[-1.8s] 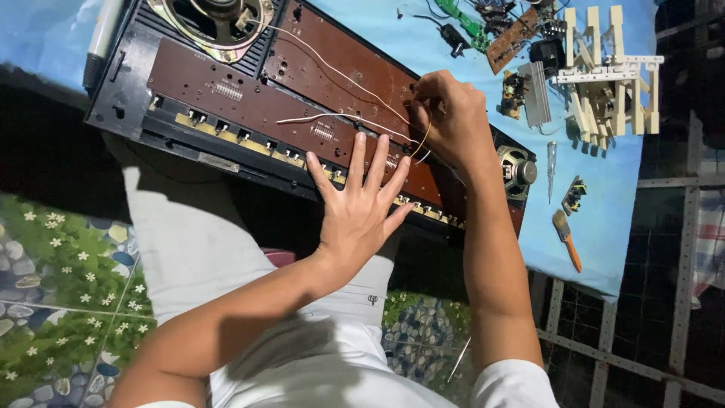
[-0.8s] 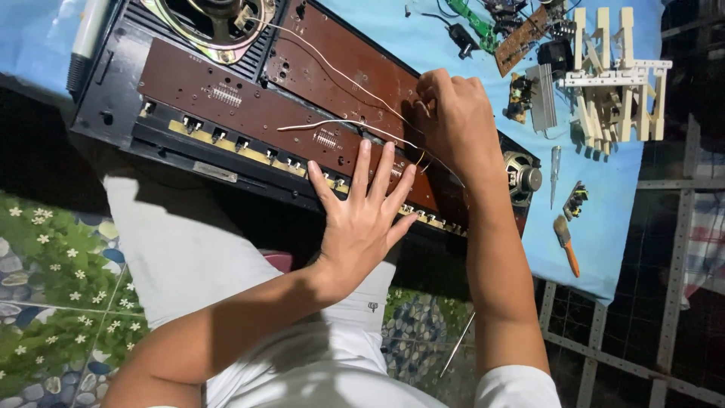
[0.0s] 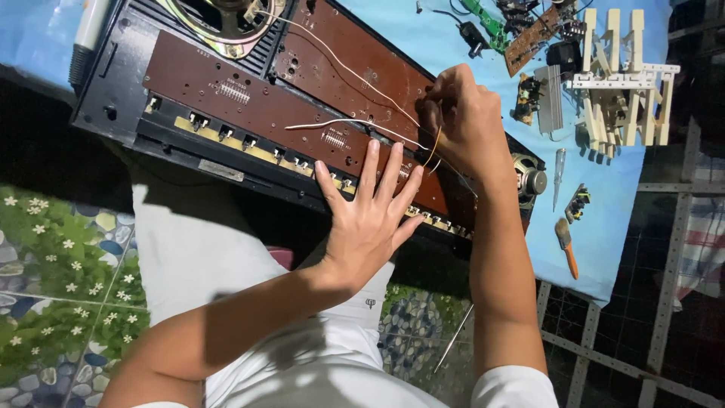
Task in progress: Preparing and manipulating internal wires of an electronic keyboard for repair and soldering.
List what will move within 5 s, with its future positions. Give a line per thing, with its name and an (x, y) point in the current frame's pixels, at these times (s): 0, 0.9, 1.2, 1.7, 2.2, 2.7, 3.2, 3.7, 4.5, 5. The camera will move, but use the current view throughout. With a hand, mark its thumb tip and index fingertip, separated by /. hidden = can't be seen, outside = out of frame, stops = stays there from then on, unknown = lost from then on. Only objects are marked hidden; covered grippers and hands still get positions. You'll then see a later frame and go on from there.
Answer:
short orange wire: (438, 136) (439, 132) (440, 131) (438, 133) (438, 142) (439, 141) (441, 138) (430, 123) stops
left hand: (422, 213)/(420, 160) (422, 214)/(419, 161) (423, 214)/(420, 161) (421, 215)/(419, 163) (422, 215)/(419, 163) (420, 215)/(420, 162) (419, 216)/(418, 165) (413, 214)/(411, 164) (254, 231)/(251, 234) (208, 217)/(195, 231)
right hand: (429, 106)/(437, 92) (430, 111)/(440, 99) (431, 112)/(443, 97) (428, 113)/(443, 95) (427, 111)/(442, 98) (421, 118)/(437, 102) (429, 137)/(430, 80) (475, 171)/(483, 134) (515, 95)/(531, 64) outside

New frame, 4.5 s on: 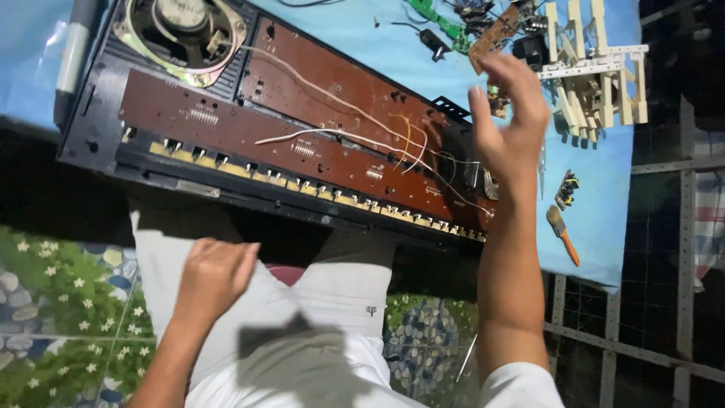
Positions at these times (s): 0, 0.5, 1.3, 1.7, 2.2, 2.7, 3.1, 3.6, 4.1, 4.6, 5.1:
short white wire: hidden hidden hidden hidden hidden hidden hidden hidden (410, 63) (344, 222) (361, 238)
left hand: (250, 248)/(248, 251) (208, 240)/(197, 255) (204, 235)/(193, 248) (203, 237)/(190, 249) (222, 231)/(219, 232) (231, 224)/(228, 231) (243, 227)/(240, 234) (244, 226)/(237, 236) (255, 233)/(256, 232) (346, 230)/(341, 222) (349, 260)/(347, 261)
right hand: (473, 90)/(481, 59) outside outside outside outside outside outside outside (422, 33)/(423, 23) (346, 215)/(348, 203) (364, 231)/(370, 202)

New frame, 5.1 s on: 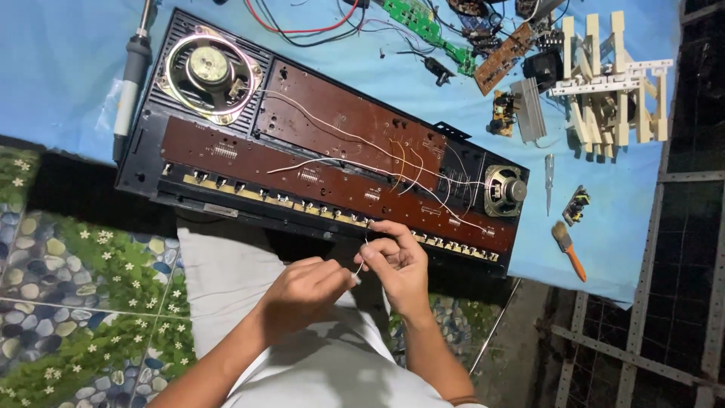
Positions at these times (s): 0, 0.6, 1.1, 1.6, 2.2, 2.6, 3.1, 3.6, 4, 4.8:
short white wire: (361, 261) (384, 276) (374, 256) (360, 272) (371, 253) (345, 265) (348, 197) (243, 98) (241, 97) (236, 111)
left hand: (348, 282)/(345, 283) (357, 291)/(348, 295) (363, 273)/(359, 290) (348, 266)/(343, 277) (327, 260)/(332, 262) (337, 263)/(333, 268) (286, 246)/(286, 249) (261, 250)/(247, 268) (229, 239)/(225, 253) (230, 236)/(225, 254)
right hand: (366, 253)/(373, 225) (407, 255)/(418, 236) (372, 267)/(369, 260) (368, 270)/(365, 271) (380, 256)/(381, 257) (351, 262)/(350, 262) (360, 201)/(359, 199) (253, 110)/(247, 97) (254, 106)/(251, 95) (247, 114)/(241, 109)

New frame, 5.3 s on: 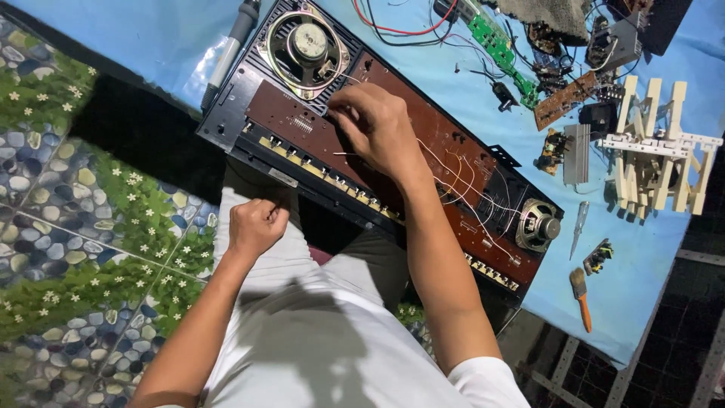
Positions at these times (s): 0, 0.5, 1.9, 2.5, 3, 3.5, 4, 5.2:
short white wire: (327, 109) (324, 111) (315, 112) (311, 112) (320, 118) (321, 118) (320, 113) (306, 117)
left hand: (276, 207)/(269, 226) (275, 209)/(267, 226) (275, 208)/(267, 223) (274, 207)/(264, 222) (274, 207)/(266, 221) (273, 207)/(265, 221) (273, 207)/(265, 221) (318, 167)/(308, 117)
right hand: (337, 111)/(328, 100) (342, 115)/(330, 101) (333, 118)/(323, 108) (326, 121)/(315, 108) (353, 115)/(342, 84) (348, 125)/(346, 107) (338, 114)/(338, 102) (319, 126)/(313, 110)

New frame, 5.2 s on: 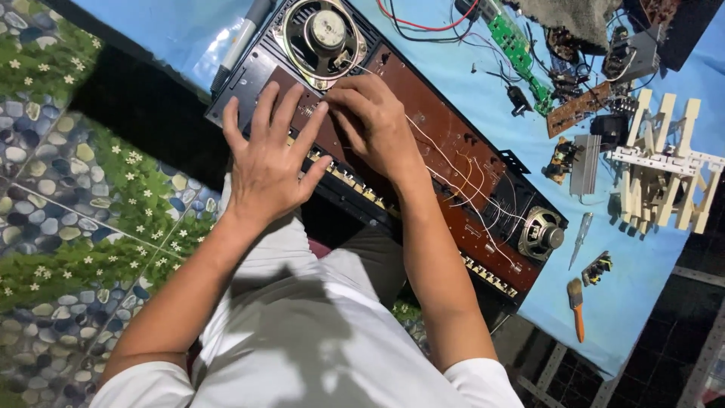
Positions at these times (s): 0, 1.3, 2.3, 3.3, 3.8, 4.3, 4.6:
short white wire: (323, 102) (336, 103) (334, 103) (336, 105) (338, 118) stops
left hand: (330, 155)/(323, 103) (327, 149)/(321, 98) (326, 145)/(321, 96) (317, 143)/(316, 104) (278, 204)/(285, 190) (294, 212)/(291, 221) (291, 208)/(289, 215)
right hand: (334, 113)/(330, 96) (360, 109)/(360, 96) (371, 126)/(356, 102) (375, 130)/(362, 106) (456, 129)/(454, 99) (551, 114)/(556, 95) (529, 92)/(528, 81)

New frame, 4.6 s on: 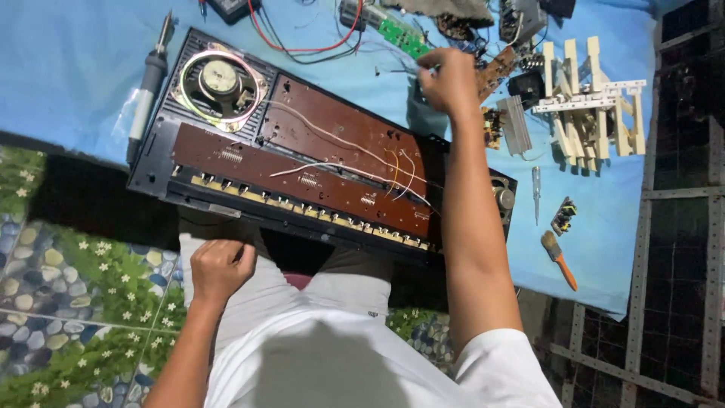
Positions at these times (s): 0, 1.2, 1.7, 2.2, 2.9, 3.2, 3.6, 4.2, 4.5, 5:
short red wire: hidden (427, 52) (314, 230) (345, 268) (376, 270) (381, 270) (412, 259) (372, 277) (366, 275) (347, 268)
left hand: (241, 243)/(241, 251) (245, 245)/(241, 261) (283, 268)/(279, 241) (318, 288)/(323, 278) (328, 291)/(327, 290) (330, 284)/(325, 293) (316, 278)/(319, 284) (337, 289)/(341, 290) (344, 304)/(347, 294) (308, 283)/(320, 270)
right hand: (423, 73)/(420, 63) (435, 60)/(434, 62) (362, 221)/(359, 217) (364, 265)/(366, 260) (413, 263)/(412, 257) (427, 254)/(422, 255) (458, 248)/(453, 248) (385, 267)/(381, 268) (377, 265)/(372, 266) (372, 259)/(369, 261)

